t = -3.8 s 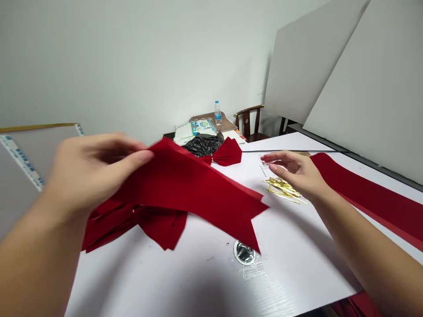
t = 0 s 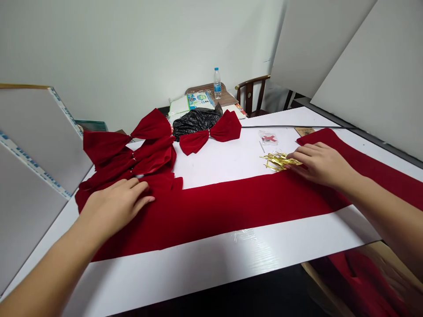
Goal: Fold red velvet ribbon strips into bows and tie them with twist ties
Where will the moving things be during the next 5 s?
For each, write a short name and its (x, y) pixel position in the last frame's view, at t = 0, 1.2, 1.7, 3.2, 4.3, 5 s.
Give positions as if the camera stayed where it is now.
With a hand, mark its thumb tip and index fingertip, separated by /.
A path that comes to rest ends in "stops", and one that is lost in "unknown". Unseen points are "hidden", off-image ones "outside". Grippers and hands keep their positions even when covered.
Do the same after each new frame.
red velvet ribbon strip with notched ends: (228, 207) (225, 185) (226, 186) (226, 184) (225, 187) (225, 188)
left hand: (149, 193)/(143, 196) (212, 208)/(211, 203) (209, 208)/(209, 204) (205, 202)/(204, 208) (207, 201)/(207, 203) (206, 201)/(204, 205)
right hand: (288, 167)/(290, 165) (241, 202)/(240, 197) (242, 199)/(244, 199) (245, 195)/(245, 197) (246, 195)/(247, 200) (247, 195)/(255, 198)

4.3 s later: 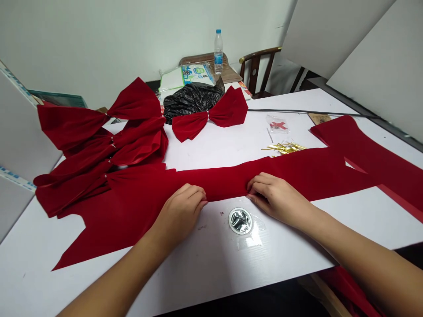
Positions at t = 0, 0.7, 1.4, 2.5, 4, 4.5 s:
right hand: (250, 193)/(251, 198) (251, 193)/(261, 197) (249, 190)/(250, 194) stops

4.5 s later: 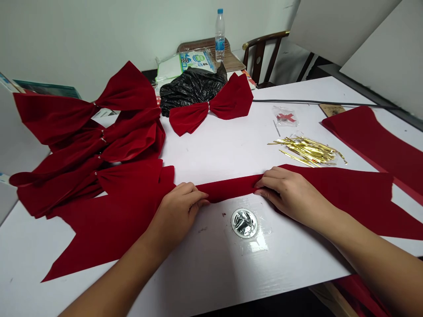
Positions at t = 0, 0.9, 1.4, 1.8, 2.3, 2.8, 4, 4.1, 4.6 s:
left hand: (205, 198)/(210, 198) (205, 197)/(206, 200) (205, 197)/(207, 199) (205, 198)/(205, 203) (204, 196)/(200, 204) (220, 202)/(223, 191) (230, 193)/(225, 199) (229, 193)/(225, 200) (223, 195)/(228, 200)
right hand: (257, 189)/(256, 191) (258, 188)/(255, 189) (259, 188)/(259, 191) (262, 188)/(273, 196) (262, 186)/(267, 189) (259, 185)/(253, 186) (241, 193)/(243, 195) stops

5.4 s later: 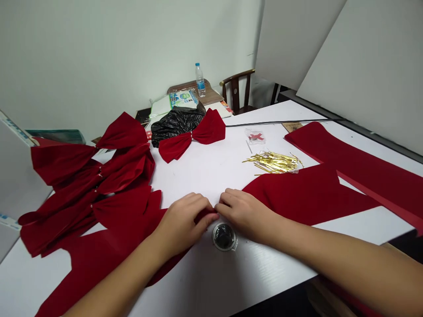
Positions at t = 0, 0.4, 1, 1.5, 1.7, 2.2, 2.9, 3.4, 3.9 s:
red velvet ribbon strip with notched ends: (215, 211) (218, 219) (218, 214) (219, 212) (221, 211) (221, 201) (219, 197) stops
red velvet bow with gold tie: (192, 135) (192, 135) (190, 134) (206, 140) (217, 181) (220, 189) stops
left hand: (214, 214)/(210, 215) (231, 158)/(235, 160) (193, 139)/(191, 134) (204, 146)/(208, 144) (217, 183)/(219, 180) (215, 191)/(220, 190) (214, 194)/(220, 192) (216, 195)/(222, 193) (217, 196)/(220, 200)
right hand: (224, 208)/(224, 214) (231, 222)/(227, 227) (230, 220)/(228, 223) (235, 214)/(230, 219) (233, 209)/(229, 215) (229, 201)/(224, 201) (226, 196)/(225, 198) (229, 195)/(225, 196) (229, 193)/(221, 189)

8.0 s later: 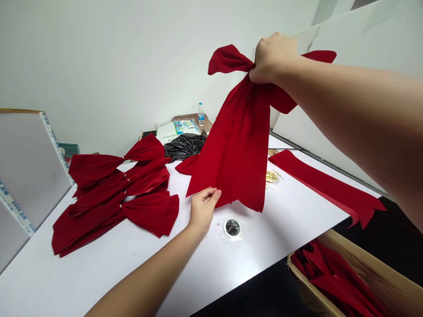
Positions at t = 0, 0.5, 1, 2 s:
red velvet bow with gold tie: (260, 68) (257, 69) (248, 63) (263, 63)
left hand: (222, 191)/(218, 190) (217, 189)/(213, 190) (214, 189)/(205, 184) (214, 186)/(206, 189)
right hand: (258, 79)/(262, 68) (256, 78)/(259, 66) (247, 70)/(251, 52) (259, 71)/(265, 58)

